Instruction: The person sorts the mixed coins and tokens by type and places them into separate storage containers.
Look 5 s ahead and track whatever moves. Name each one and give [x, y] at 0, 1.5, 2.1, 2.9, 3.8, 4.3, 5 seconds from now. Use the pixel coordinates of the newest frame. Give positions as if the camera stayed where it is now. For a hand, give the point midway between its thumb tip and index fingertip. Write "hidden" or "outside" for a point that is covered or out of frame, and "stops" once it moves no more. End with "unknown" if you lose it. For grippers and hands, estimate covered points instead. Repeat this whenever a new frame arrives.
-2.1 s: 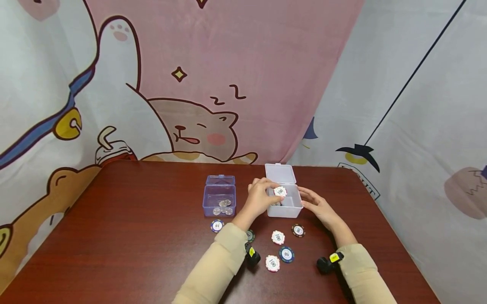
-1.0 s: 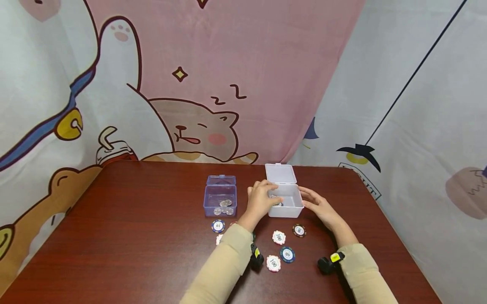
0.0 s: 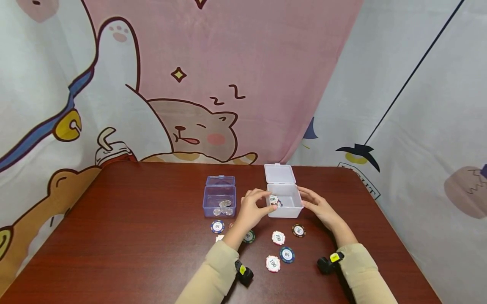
white poker chip: [279, 238] [279, 238] [279, 238] [278, 239] [276, 234] [274, 225] [276, 208]
left hand: [280, 200] [284, 231] [286, 238] [287, 241] [286, 235] [282, 226] [285, 210]

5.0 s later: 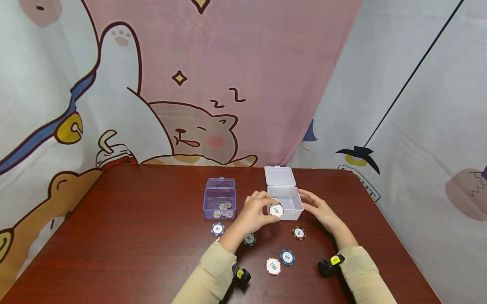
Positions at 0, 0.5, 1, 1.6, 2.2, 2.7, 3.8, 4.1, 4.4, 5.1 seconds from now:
white poker chip: [276, 210] [276, 201] [277, 196] [277, 196] [274, 202] stops
left hand: [285, 212] [284, 201] [286, 197] [285, 196] [285, 197] [288, 203] [293, 232] [296, 242] [297, 249] [298, 259]

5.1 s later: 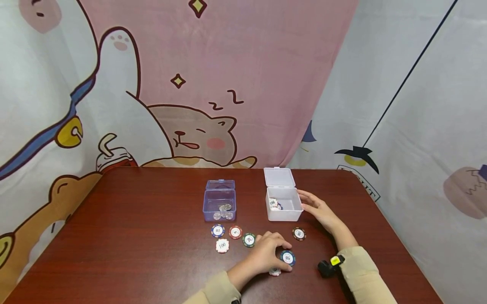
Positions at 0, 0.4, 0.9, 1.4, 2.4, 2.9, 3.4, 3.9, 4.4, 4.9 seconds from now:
blue poker chip: [288, 258] [288, 259] [290, 258] [291, 245] [284, 208] [280, 199] [277, 197] [275, 200] [274, 204] [274, 204]
left hand: [298, 260] [297, 262] [300, 261] [301, 248] [293, 209] [289, 199] [287, 198] [286, 197] [285, 196] [282, 201]

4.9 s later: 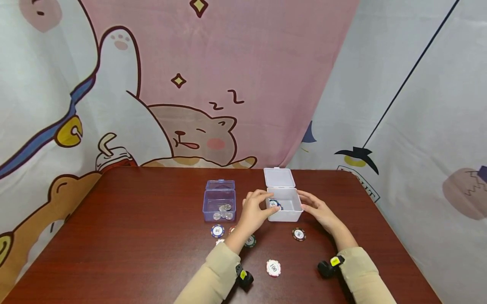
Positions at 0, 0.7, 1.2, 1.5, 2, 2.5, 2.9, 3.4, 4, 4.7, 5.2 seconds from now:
green poker chip: [250, 241] [250, 241] [250, 241] [250, 241] [250, 241] [249, 240] [249, 241] [249, 243] [254, 239] [264, 228] [271, 216]
left hand: [282, 201] [277, 215] [270, 223] [266, 231] [259, 239] [256, 242] [256, 243] [256, 245] [261, 241] [273, 229] [279, 216]

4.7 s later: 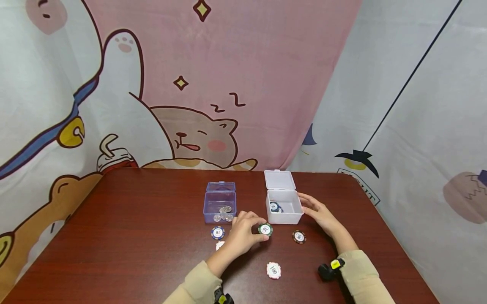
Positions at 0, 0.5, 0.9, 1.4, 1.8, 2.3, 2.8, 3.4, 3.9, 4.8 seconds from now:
green poker chip: [265, 230] [271, 217] [274, 208] [277, 200] [277, 198] [277, 199] [275, 206] stops
left hand: [273, 231] [279, 218] [282, 208] [284, 200] [285, 198] [285, 198] [285, 198] [287, 212] [287, 232] [285, 264]

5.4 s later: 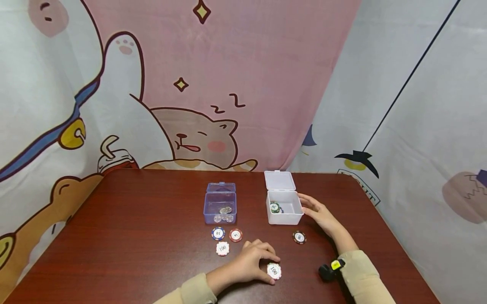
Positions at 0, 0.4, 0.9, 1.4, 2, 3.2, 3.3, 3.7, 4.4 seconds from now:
white poker chip: [274, 271] [274, 271] [274, 273] [275, 271] [277, 256] [276, 219] [276, 217] [277, 207] [277, 199]
left hand: [284, 273] [284, 276] [284, 278] [285, 276] [286, 259] [286, 221] [285, 218] [286, 208] [286, 200]

